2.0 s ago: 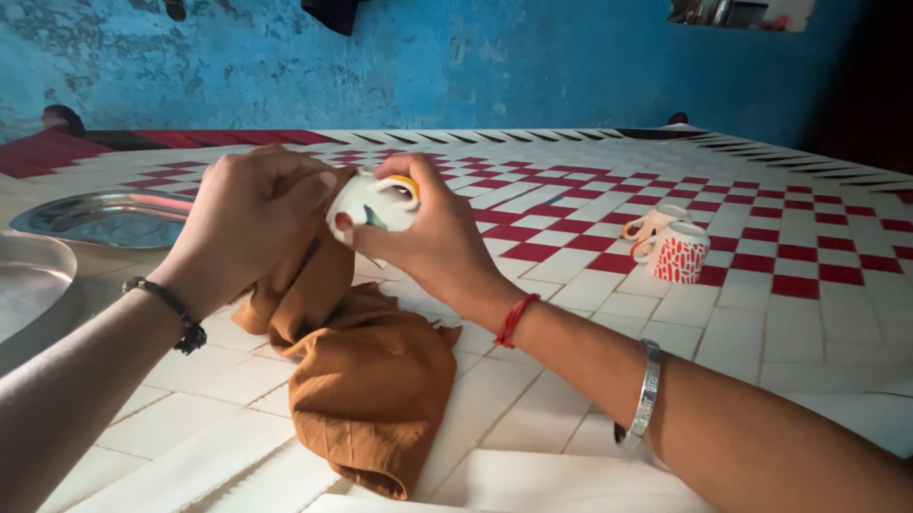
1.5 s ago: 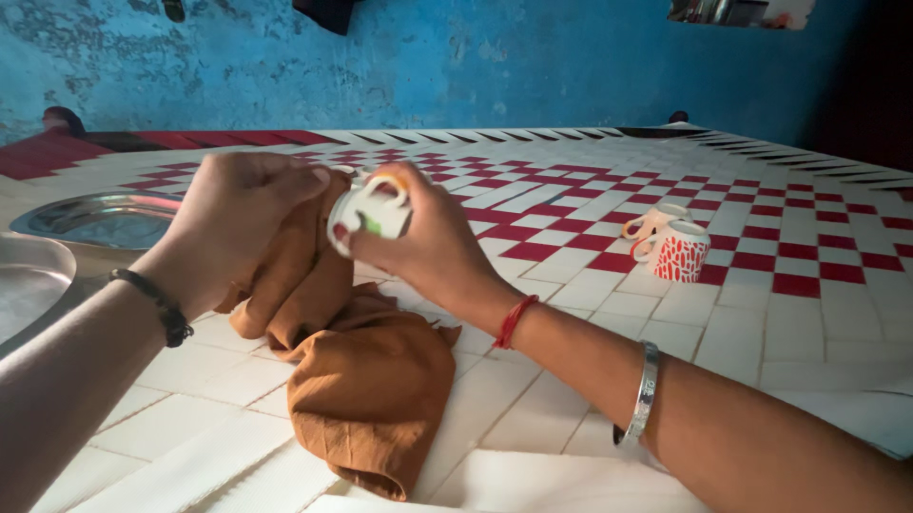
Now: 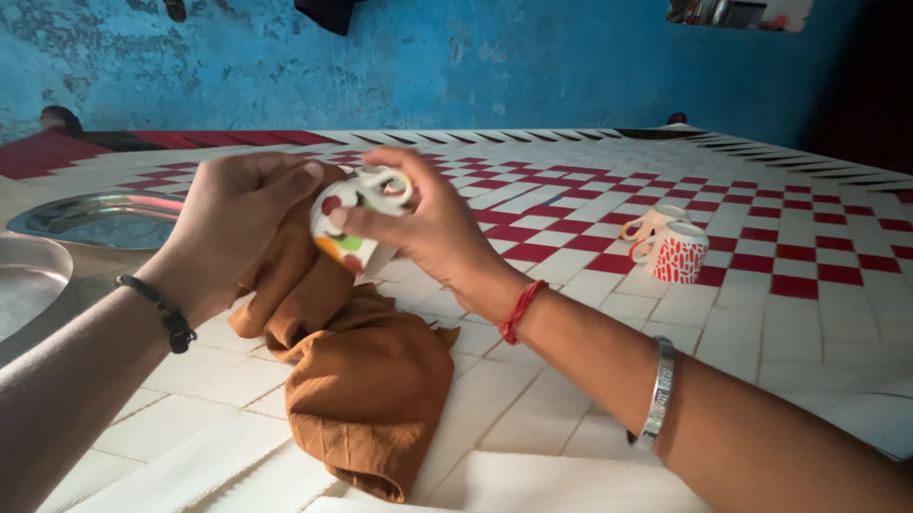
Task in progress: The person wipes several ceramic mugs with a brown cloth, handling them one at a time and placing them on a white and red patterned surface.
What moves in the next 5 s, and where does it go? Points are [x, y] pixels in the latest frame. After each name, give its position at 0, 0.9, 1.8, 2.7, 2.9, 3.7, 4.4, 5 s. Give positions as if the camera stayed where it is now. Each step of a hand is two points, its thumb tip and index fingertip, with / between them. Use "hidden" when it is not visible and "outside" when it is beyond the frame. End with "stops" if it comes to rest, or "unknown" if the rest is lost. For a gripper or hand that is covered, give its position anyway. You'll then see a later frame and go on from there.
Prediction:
white mug with flower pattern: [359, 221] [366, 183] [393, 224] [356, 194] [356, 196] [333, 201] [350, 204] [340, 204]
brown cloth: [349, 349] [364, 364] [368, 379] [365, 375] [361, 375] [357, 366] stops
left hand: [315, 171]/[325, 195] [300, 147]/[344, 172] [394, 264]/[376, 252] [349, 199]/[329, 221] [365, 195]/[363, 202] [304, 159]/[336, 175] [327, 172]/[359, 184] [320, 142]/[350, 175]
right hand: [339, 220]/[362, 166] [348, 205]/[378, 126] [404, 175]/[390, 229] [402, 155]/[372, 194] [385, 158]/[356, 225] [354, 260]/[333, 177] [355, 197]/[360, 201] [328, 265]/[339, 159]

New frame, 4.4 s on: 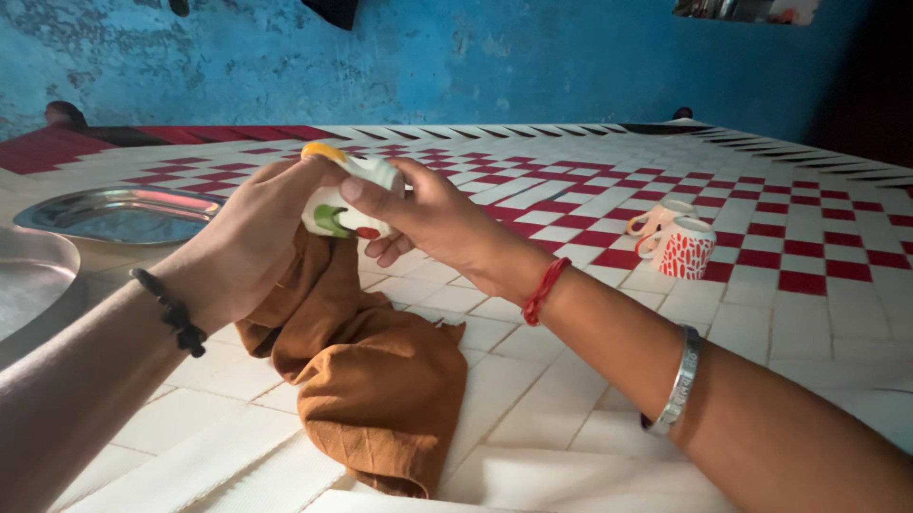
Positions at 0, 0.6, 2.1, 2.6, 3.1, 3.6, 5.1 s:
white mug with flower pattern: [352, 198] [343, 199] [323, 183] [307, 216] [324, 202] [320, 200] [334, 177]
brown cloth: [364, 363] [363, 363] [377, 357] [395, 391] [397, 365] [390, 370] [392, 361]
left hand: [330, 166]/[361, 178] [323, 136]/[353, 169] [288, 134]/[319, 183] [296, 157]/[297, 203] [307, 139]/[314, 165] [286, 130]/[313, 173] [331, 155]/[332, 157]
right hand: [358, 190]/[363, 195] [331, 260]/[341, 153] [315, 224]/[311, 185] [344, 250]/[310, 227] [348, 252]/[324, 223] [344, 265]/[319, 208] [366, 221]/[343, 175]

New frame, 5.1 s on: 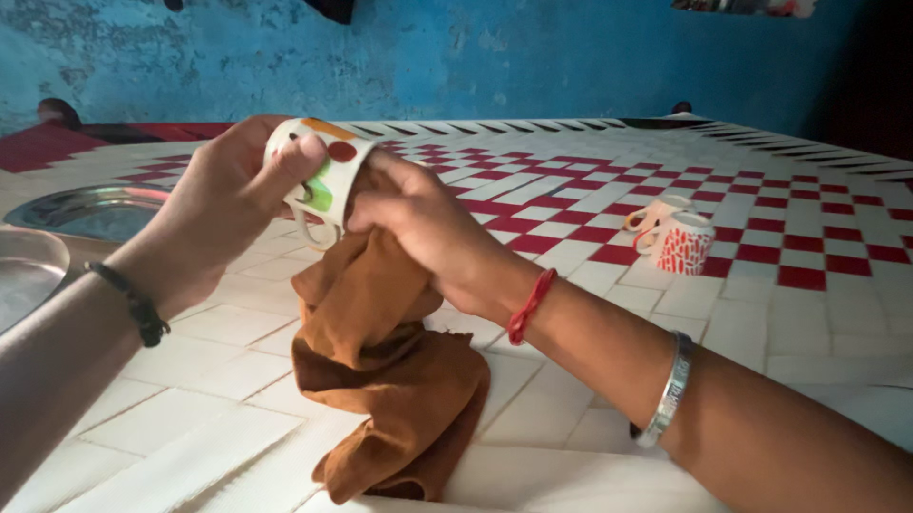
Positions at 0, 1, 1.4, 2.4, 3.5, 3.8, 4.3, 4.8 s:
white mug with flower pattern: [322, 171] [262, 186] [334, 178] [641, 187] [675, 246] [673, 259] [692, 253] [689, 241]
brown cloth: [385, 356] [385, 391] [415, 350] stops
left hand: [318, 149]/[320, 151] [290, 162]/[255, 182] [351, 188]/[311, 144] [624, 185]/[591, 188] [661, 233]/[635, 241] [659, 255]/[634, 240] [683, 256]/[664, 225] [670, 259]/[647, 220]
right hand: [355, 215]/[332, 170] [298, 299]/[309, 247] [327, 222]/[351, 141] [614, 204]/[618, 167] [649, 257]/[656, 225] [651, 276]/[662, 239] [664, 274]/[684, 229] [669, 268]/[700, 224]

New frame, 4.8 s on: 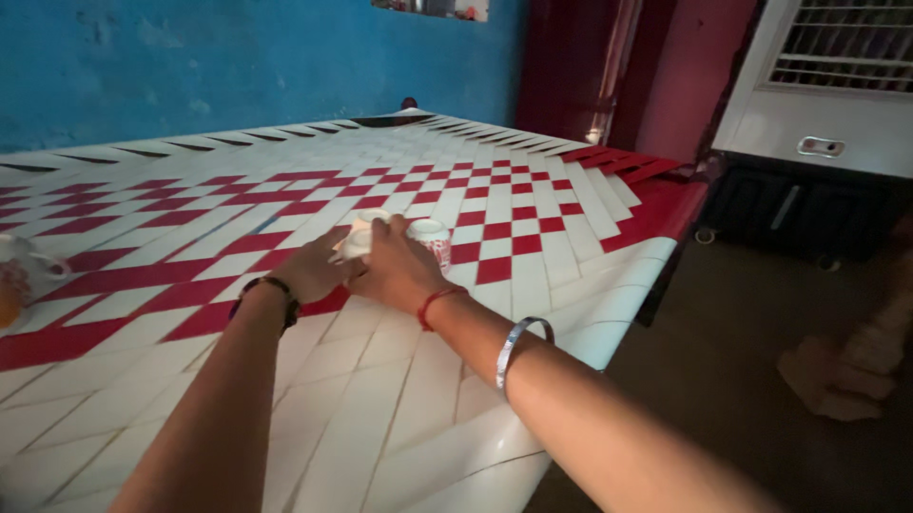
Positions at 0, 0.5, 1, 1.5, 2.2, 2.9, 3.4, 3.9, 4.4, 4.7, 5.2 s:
brown cloth: outside outside outside outside outside outside outside [67, 425] [34, 451] [21, 489] [34, 461]
left hand: [364, 265]/[342, 229] outside outside outside outside outside outside outside outside outside outside
right hand: [352, 279]/[374, 227] outside outside outside outside outside outside outside outside outside outside

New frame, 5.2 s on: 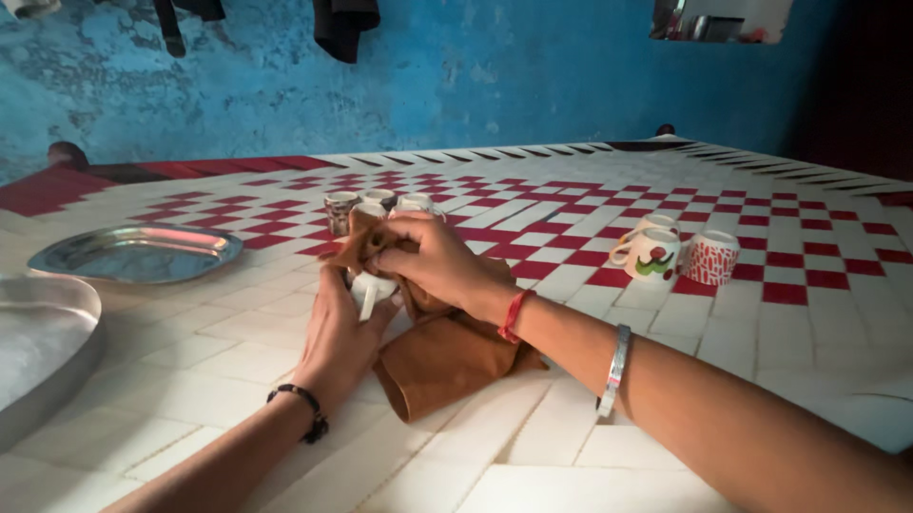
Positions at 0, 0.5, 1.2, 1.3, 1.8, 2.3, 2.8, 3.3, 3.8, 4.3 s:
brown cloth: [435, 335] [433, 343] [429, 351] [426, 352] [426, 355] [425, 346] [431, 339] [430, 354] [429, 349] [422, 357]
white mug with dark brown pattern: [368, 288] [361, 287] [368, 292] [365, 293] [360, 294] [349, 277] [368, 287] [338, 282] [354, 282] [343, 294]
left hand: [397, 299]/[352, 261] [388, 298]/[348, 250] [391, 312]/[351, 257] [386, 310]/[348, 252] [381, 311]/[347, 251] [373, 305]/[323, 249] [390, 305]/[344, 247] [362, 299]/[322, 250] [379, 300]/[334, 251] [367, 303]/[327, 242]
right hand: [369, 264]/[364, 247] [368, 270]/[366, 256] [367, 260]/[361, 251] [376, 260]/[366, 247] [341, 263]/[349, 251] [374, 279]/[372, 252] [373, 265]/[365, 213] [356, 296]/[347, 271] [376, 280]/[364, 231] [351, 292]/[334, 260]

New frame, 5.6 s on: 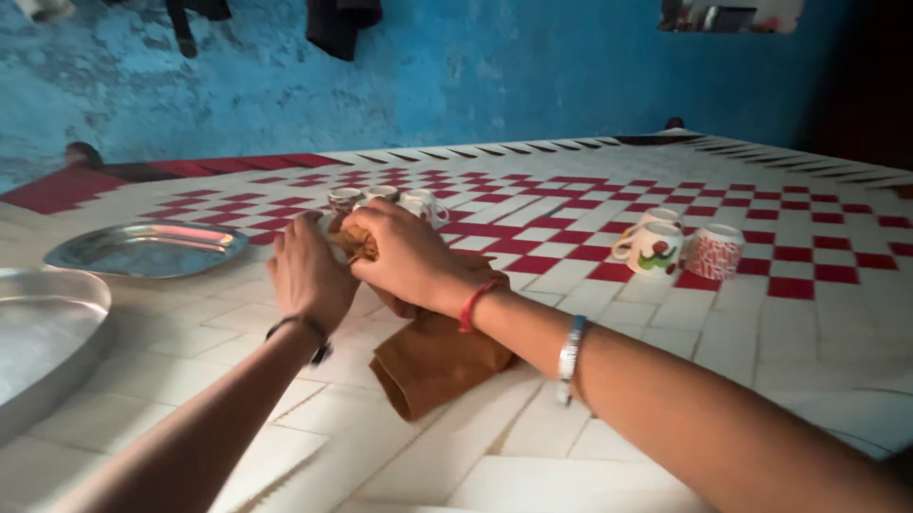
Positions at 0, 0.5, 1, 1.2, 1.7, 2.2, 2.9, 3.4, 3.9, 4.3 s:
brown cloth: [435, 339] [435, 334] [428, 327] [427, 333] [422, 318] [430, 341] [432, 339] [422, 326] [422, 348] [424, 333]
white mug with dark brown pattern: [335, 239] [354, 237] [321, 222] [324, 217] [325, 216] [328, 247] [352, 230] [351, 202] [338, 230] [349, 219]
left hand: [352, 258]/[317, 217] [372, 256]/[330, 217] [293, 202]/[312, 209] [313, 191]/[326, 212] [311, 186]/[327, 204] [320, 218]/[323, 242] [340, 193]/[341, 231] [358, 186]/[348, 214] [328, 189]/[345, 231] [324, 184]/[348, 216]
right hand: [351, 261]/[345, 231] [382, 239]/[364, 215] [350, 234]/[347, 198] [348, 224]/[345, 203] [355, 203]/[347, 226] [366, 272]/[356, 257] [356, 273]/[361, 250] [362, 218]/[358, 218] [353, 274]/[362, 256] [349, 236]/[354, 237]

